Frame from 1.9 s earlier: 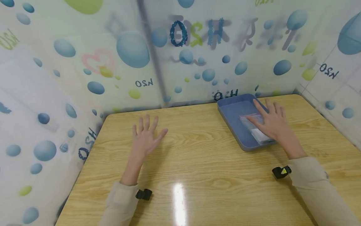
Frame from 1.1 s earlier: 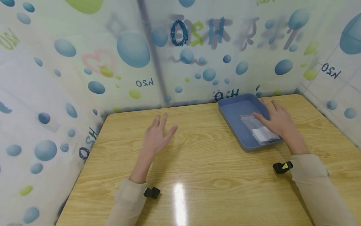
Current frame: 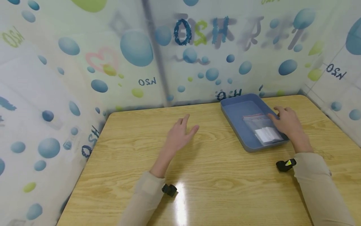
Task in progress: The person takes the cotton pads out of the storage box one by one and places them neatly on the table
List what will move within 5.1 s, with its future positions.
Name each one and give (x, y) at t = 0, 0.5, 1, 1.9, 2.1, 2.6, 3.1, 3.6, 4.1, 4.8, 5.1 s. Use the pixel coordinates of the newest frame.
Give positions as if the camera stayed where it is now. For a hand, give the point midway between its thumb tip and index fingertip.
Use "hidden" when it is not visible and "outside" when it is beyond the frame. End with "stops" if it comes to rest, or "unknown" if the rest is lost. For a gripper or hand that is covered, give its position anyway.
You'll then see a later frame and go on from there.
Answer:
small clear zip bag with cotton pad: (261, 130) (261, 130) (261, 130) (261, 130) (261, 130) (261, 130) (261, 130) (261, 130) (261, 130) (270, 131) (270, 130)
left hand: (190, 120) (197, 119) (204, 119) (227, 120) (230, 120) (239, 119) (248, 121) (257, 124) (258, 126) (263, 127) (263, 128)

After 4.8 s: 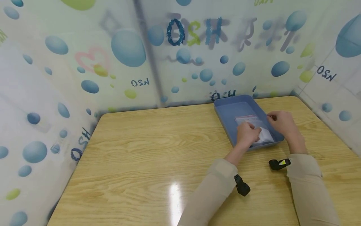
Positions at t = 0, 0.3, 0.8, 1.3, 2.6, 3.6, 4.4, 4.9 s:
small clear zip bag with cotton pad: (262, 133) (262, 132) (260, 130) (257, 127) (242, 122) (223, 116) (211, 115) (205, 118)
left hand: (256, 128) (256, 129) (254, 127) (251, 125) (235, 119) (216, 113) (203, 112) (198, 115)

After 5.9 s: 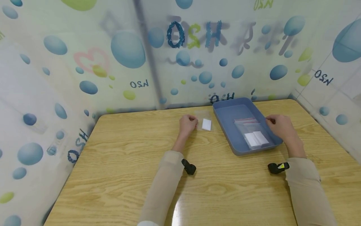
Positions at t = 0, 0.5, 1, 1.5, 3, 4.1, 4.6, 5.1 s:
left hand: (194, 119) (193, 120) (190, 116) (197, 114) (228, 116) (242, 123) (243, 126) (247, 126)

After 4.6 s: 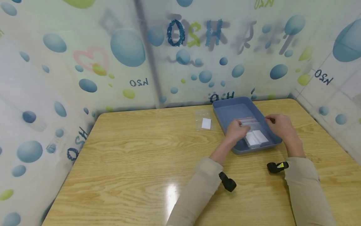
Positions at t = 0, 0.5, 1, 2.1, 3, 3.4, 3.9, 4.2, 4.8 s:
medium clear zip bag with cotton pad: (252, 134) (254, 134) (256, 132) (254, 129) (250, 126) (244, 124) (235, 121) (227, 120) (214, 118)
left hand: (243, 125) (246, 125) (248, 126) (247, 123) (242, 119) (236, 118) (226, 115) (218, 114) (205, 113)

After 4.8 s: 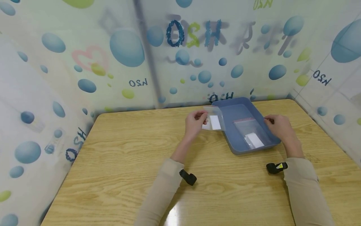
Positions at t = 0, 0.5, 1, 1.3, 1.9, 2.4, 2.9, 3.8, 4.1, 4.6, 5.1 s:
medium clear zip bag with cotton pad: (213, 119) (204, 117) (195, 117) (191, 119) (185, 122) stops
left hand: (204, 113) (195, 112) (186, 112) (182, 113) (176, 117) (173, 119) (173, 120) (187, 113) (195, 112) (211, 114) (227, 118)

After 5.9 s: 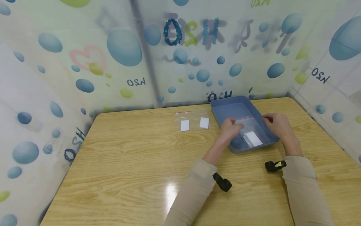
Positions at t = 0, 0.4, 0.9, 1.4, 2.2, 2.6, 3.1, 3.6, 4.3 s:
large clear zip bag with cotton pad: (248, 131) (248, 131) (252, 132) (252, 131) (248, 128) (246, 127) (235, 124) (224, 121) (206, 119)
left hand: (237, 123) (238, 125) (245, 130) (246, 129) (239, 122) (235, 120) (225, 116) (215, 114) (195, 112)

